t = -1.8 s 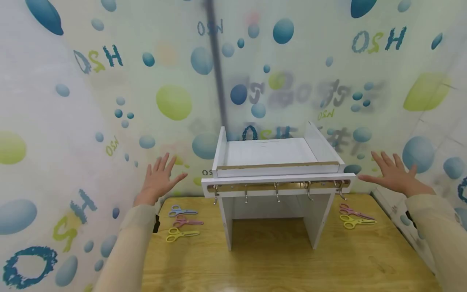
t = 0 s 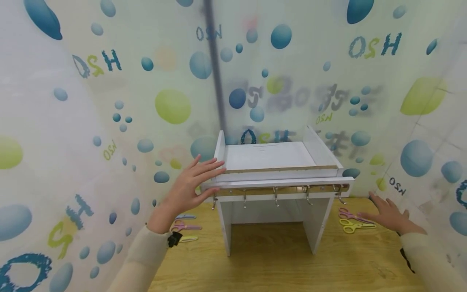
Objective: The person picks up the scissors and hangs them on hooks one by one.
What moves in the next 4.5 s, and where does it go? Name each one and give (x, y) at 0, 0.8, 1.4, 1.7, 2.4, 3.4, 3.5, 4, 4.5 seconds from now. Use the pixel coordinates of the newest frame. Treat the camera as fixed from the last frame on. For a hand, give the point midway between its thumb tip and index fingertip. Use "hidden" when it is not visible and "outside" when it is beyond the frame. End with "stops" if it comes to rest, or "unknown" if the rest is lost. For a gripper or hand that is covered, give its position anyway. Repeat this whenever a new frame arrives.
yellow scissors: (354, 226) (354, 226) (354, 226) (354, 226) (352, 225) (357, 236) (358, 236) hidden hidden
right hand: (363, 202) (361, 215) (359, 226) (356, 225) (357, 226) (360, 237) (361, 238) unknown

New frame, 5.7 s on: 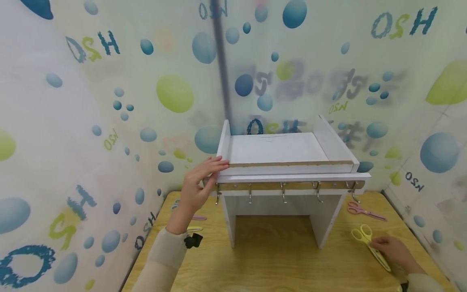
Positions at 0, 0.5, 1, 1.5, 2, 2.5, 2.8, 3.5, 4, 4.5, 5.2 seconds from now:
yellow scissors: (369, 243) (373, 227) (379, 205) (384, 202) (361, 209) (349, 212) (347, 211) (346, 206) stops

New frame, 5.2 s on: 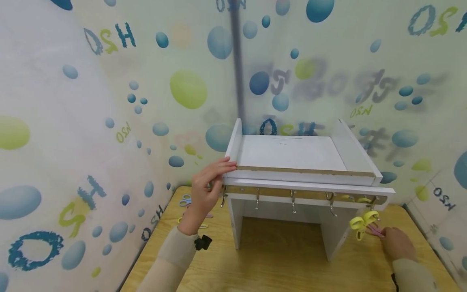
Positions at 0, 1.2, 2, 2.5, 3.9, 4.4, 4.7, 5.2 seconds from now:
pink scissors: (376, 231) (408, 219) (421, 211) (348, 228) (325, 222) stops
left hand: (223, 170) (224, 170) (223, 169) (222, 168) (222, 169) (222, 169) (223, 169) (183, 181)
right hand: (379, 237) (404, 218) (416, 212) (349, 234) (375, 217) (374, 184) (369, 183) (367, 183)

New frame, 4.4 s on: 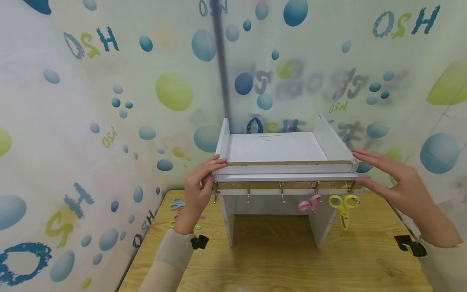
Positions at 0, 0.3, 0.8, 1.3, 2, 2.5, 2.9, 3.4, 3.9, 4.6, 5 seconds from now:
yellow scissors: (180, 225) (180, 225) (180, 225) (180, 225) (183, 223) (183, 222) (184, 226) (184, 225) (182, 226) (177, 228) (178, 210)
left hand: (213, 166) (214, 166) (174, 182) (174, 227) (179, 226) (182, 228) (181, 231) (182, 233) (181, 233) (176, 234) (177, 218)

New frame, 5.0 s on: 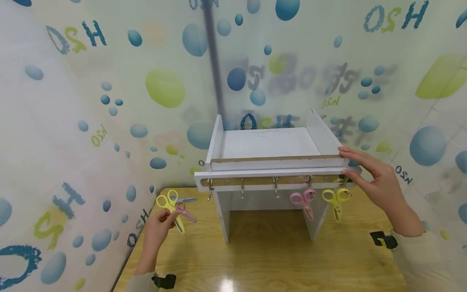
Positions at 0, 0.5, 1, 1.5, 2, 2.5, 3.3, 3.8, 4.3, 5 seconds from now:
yellow scissors: (171, 208) (180, 206) (230, 212) (269, 213) (270, 211) (270, 209) (274, 204) stops
left hand: (172, 216) (183, 216) (228, 225) (267, 223) (269, 220) (264, 222) (199, 220) (178, 218) (177, 217) (181, 219)

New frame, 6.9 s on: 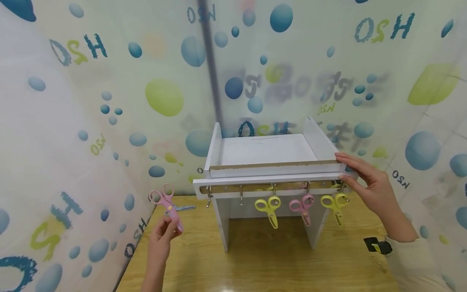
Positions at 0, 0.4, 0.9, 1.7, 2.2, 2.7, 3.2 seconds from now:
pink scissors: (167, 205) (181, 205) (232, 215) (238, 218) (239, 210) stops
left hand: (173, 222) (189, 225) (233, 238) (239, 243) (226, 240) (197, 230) (179, 216)

